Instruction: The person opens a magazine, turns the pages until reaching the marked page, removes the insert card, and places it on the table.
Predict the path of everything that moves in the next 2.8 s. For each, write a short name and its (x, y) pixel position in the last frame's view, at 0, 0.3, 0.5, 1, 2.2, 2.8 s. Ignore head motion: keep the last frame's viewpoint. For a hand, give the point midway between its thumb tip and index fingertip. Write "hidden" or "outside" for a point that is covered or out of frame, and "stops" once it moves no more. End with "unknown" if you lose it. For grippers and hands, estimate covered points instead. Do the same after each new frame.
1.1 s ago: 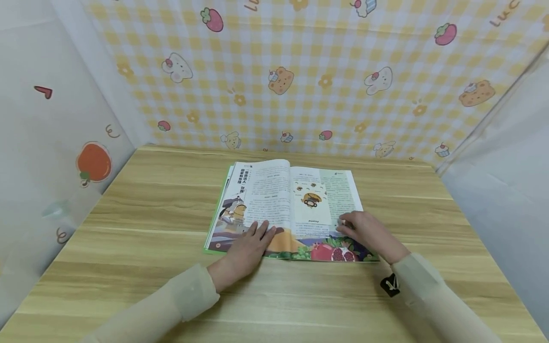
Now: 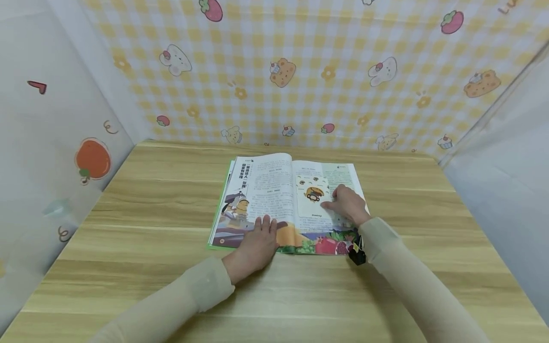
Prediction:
white insert card with cartoon burger picture: (315, 196) (315, 196) (315, 196) (314, 197) (376, 187) (386, 193)
right hand: (326, 202) (326, 203) (325, 204) (326, 203) (392, 190) (403, 196)

